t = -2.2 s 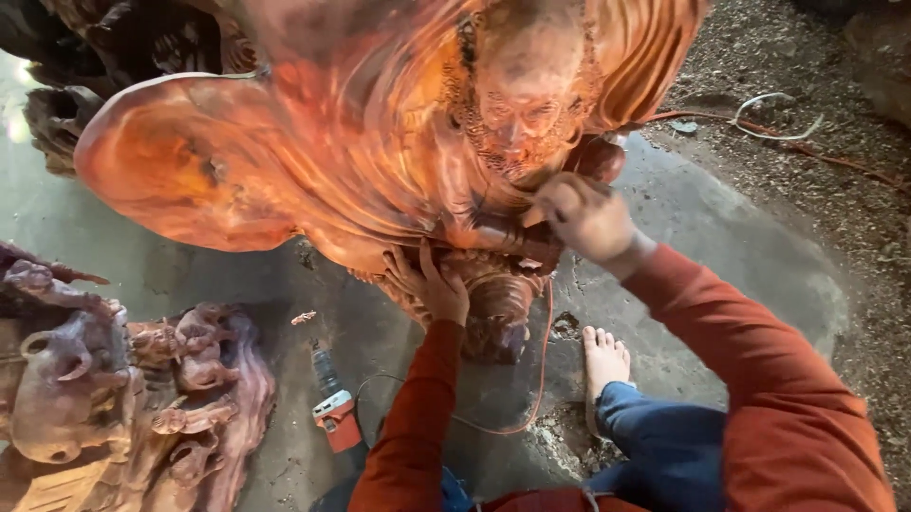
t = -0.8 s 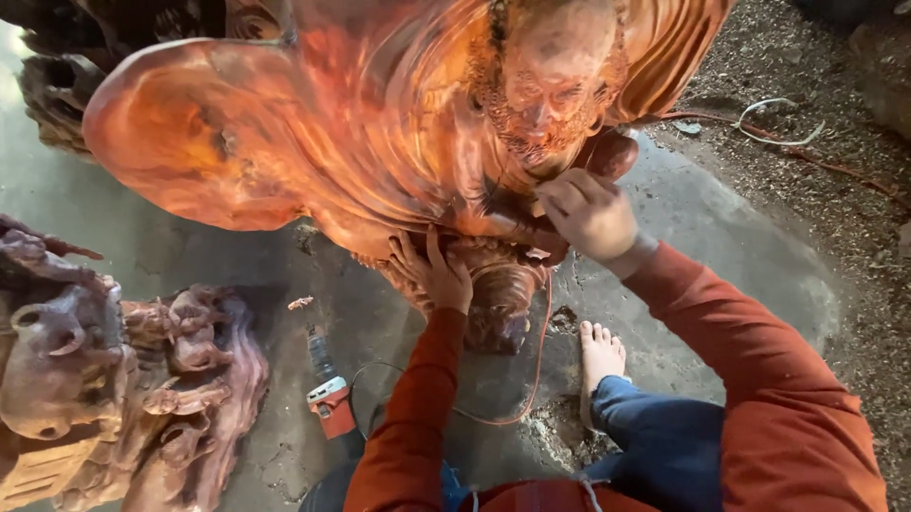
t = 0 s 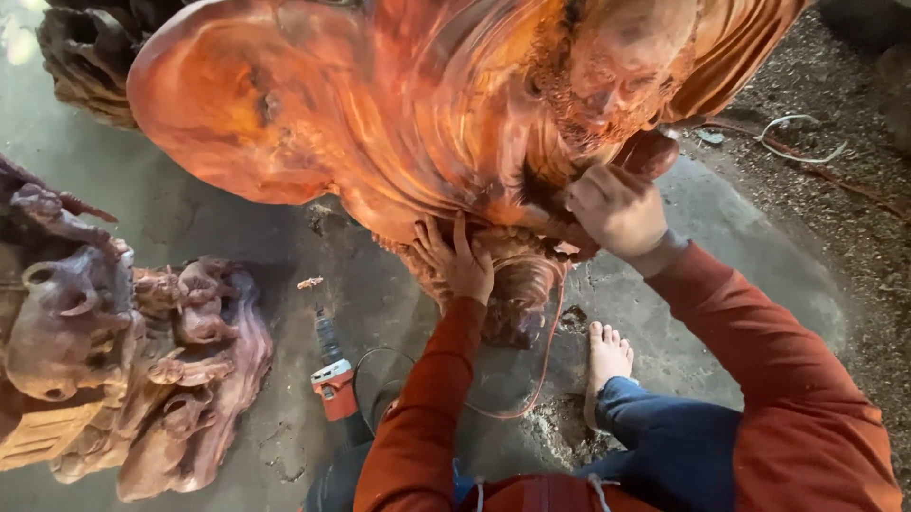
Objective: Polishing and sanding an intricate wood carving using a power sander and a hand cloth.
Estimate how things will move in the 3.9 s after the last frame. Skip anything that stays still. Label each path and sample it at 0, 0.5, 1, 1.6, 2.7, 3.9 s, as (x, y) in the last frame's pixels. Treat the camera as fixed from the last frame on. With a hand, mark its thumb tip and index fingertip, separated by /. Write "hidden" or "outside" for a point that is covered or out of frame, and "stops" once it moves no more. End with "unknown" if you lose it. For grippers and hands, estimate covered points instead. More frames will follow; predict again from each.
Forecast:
right hand: (568, 179)/(577, 191) (557, 184)/(572, 191) (557, 177)/(564, 186) (547, 160)/(538, 149) (576, 194)/(584, 204) (559, 167)/(550, 133)

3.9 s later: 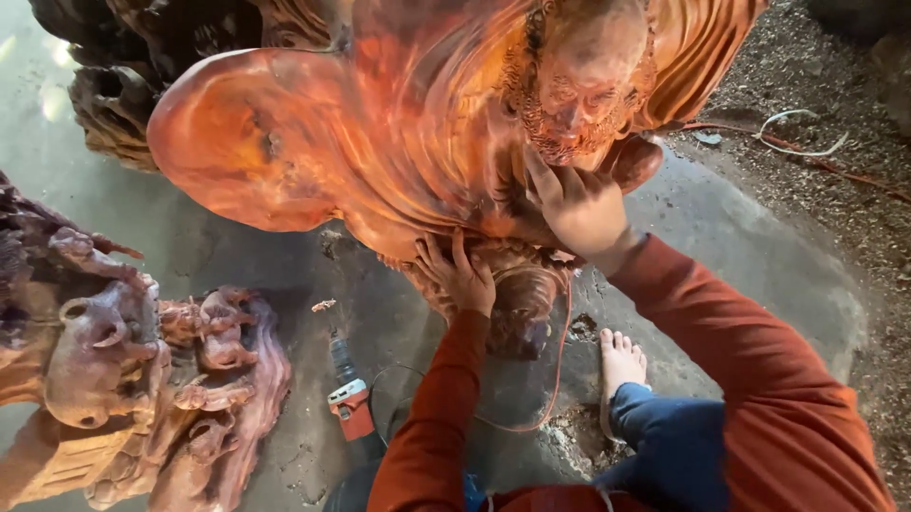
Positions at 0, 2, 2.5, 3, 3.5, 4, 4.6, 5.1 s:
small piece of sandpaper: hidden hidden hidden (641, 144) (692, 106) (709, 81) hidden hidden
right hand: (541, 176)/(528, 147) (618, 166)/(612, 172) (636, 191)/(636, 155) (617, 161)/(637, 148) (699, 92)/(699, 115) (705, 72)/(703, 87) (647, 113)/(646, 120) (659, 134)/(649, 126)

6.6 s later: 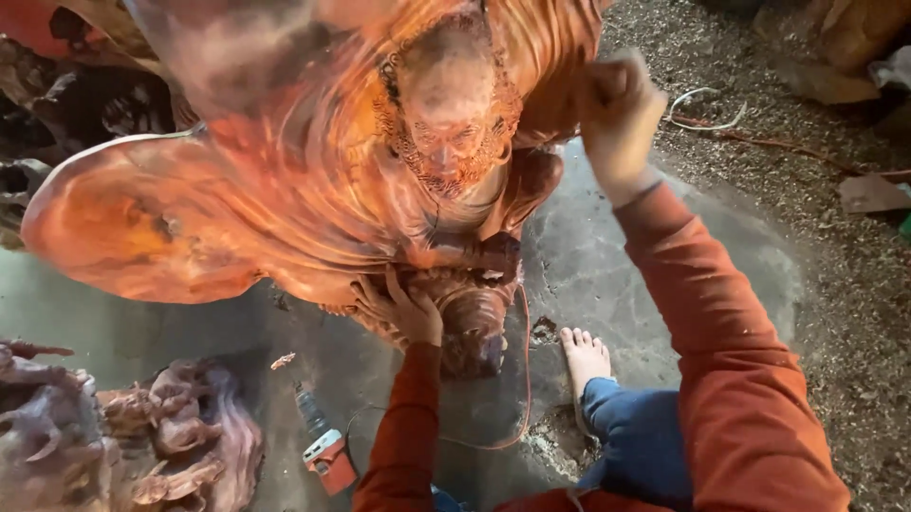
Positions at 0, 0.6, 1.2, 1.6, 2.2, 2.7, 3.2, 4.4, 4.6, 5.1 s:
small piece of sandpaper: hidden (571, 125) (559, 152) (520, 135) hidden hidden hidden hidden hidden hidden
right hand: (589, 79)/(584, 101) (571, 113)/(574, 114) (559, 138)/(567, 138) (544, 83)/(549, 80) (547, 100)/(539, 100) outside outside (543, 11)/(538, 1) (516, 43)/(544, 13) (534, 34)/(528, 2)

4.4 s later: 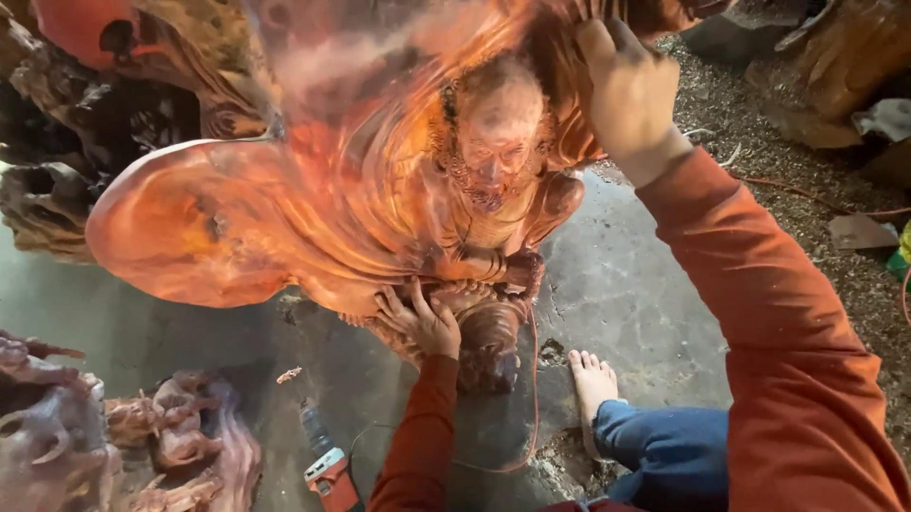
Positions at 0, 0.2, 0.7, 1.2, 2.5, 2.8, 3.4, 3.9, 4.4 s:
small piece of sandpaper: hidden hidden hidden hidden hidden hidden (592, 123) (587, 93) (572, 116)
right hand: (588, 42)/(585, 32) (556, 69)/(588, 43) (579, 62)/(578, 33) (589, 57)/(591, 32) (554, 32)/(565, 29) (574, 72)/(576, 64) (574, 103)/(579, 104) (579, 99)/(583, 96) (560, 118)/(569, 110)

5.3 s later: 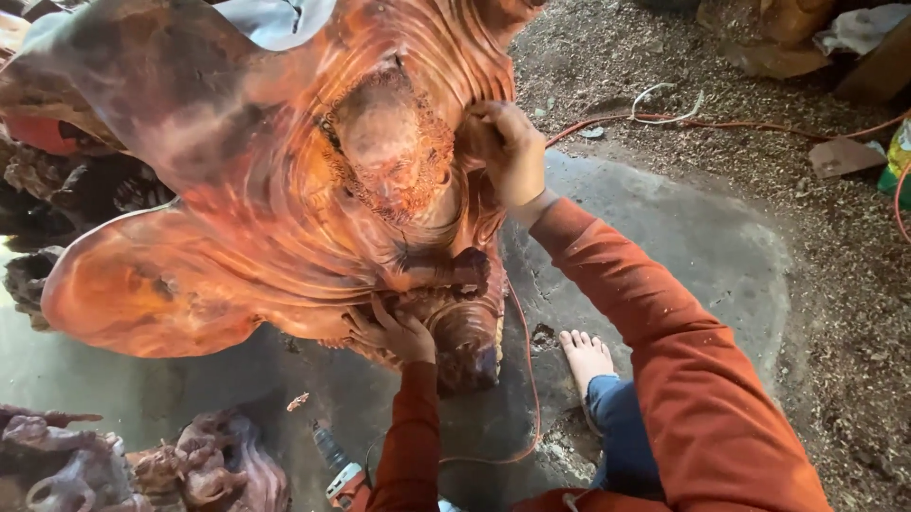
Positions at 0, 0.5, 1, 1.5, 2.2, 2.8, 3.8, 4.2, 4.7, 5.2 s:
small piece of sandpaper: (471, 131) (419, 78) hidden hidden (544, 87) (523, 70) (502, 47) (515, 35) (524, 22) (530, 14)
left hand: (397, 315)/(373, 293) (394, 312)/(371, 294) (396, 313)/(372, 295) (393, 313)/(370, 295) (401, 314)/(376, 295) (405, 324)/(377, 300) (452, 318)/(400, 310) (465, 328)/(398, 310) (480, 343)/(421, 315) (482, 341)/(422, 314)
right hand: (473, 123)/(468, 115) (417, 79)/(418, 68) (432, 101)/(424, 92) (443, 113)/(436, 108) (541, 80)/(533, 82) (515, 57)/(524, 56) (498, 23)/(500, 36) (506, 35)/(526, 26) (520, 23)/(547, 10) (531, 15)/(547, 10)

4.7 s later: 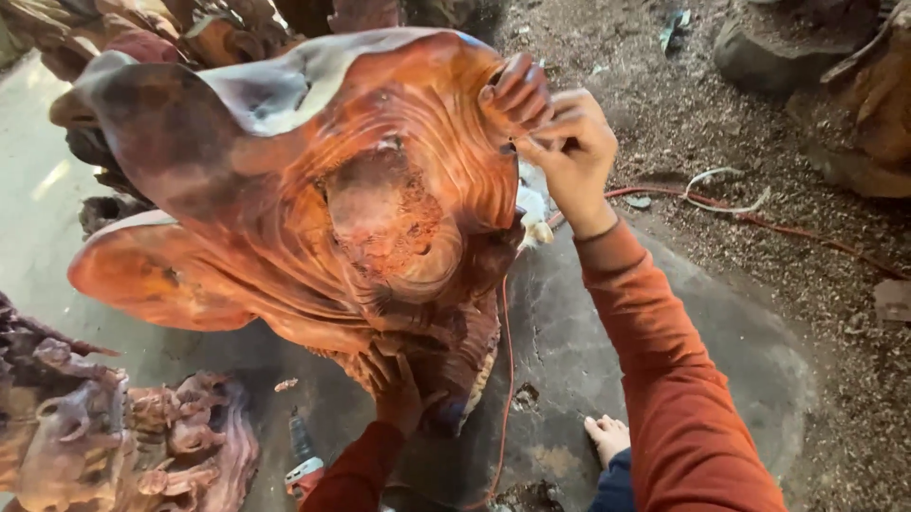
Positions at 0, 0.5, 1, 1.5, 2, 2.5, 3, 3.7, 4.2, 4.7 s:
small piece of sandpaper: (518, 144) (525, 138) (531, 138) (540, 139) (545, 135) (524, 147) (530, 156) (565, 104) (534, 126) (508, 145)
right hand: (516, 142)/(540, 139) (524, 141)/(544, 136) (524, 139)/(545, 137) (533, 143)/(547, 137) (547, 131)/(565, 126) (525, 128)/(536, 120) (535, 131)/(544, 124) (529, 109)/(540, 136) (506, 166)/(507, 168) (513, 137)/(508, 120)

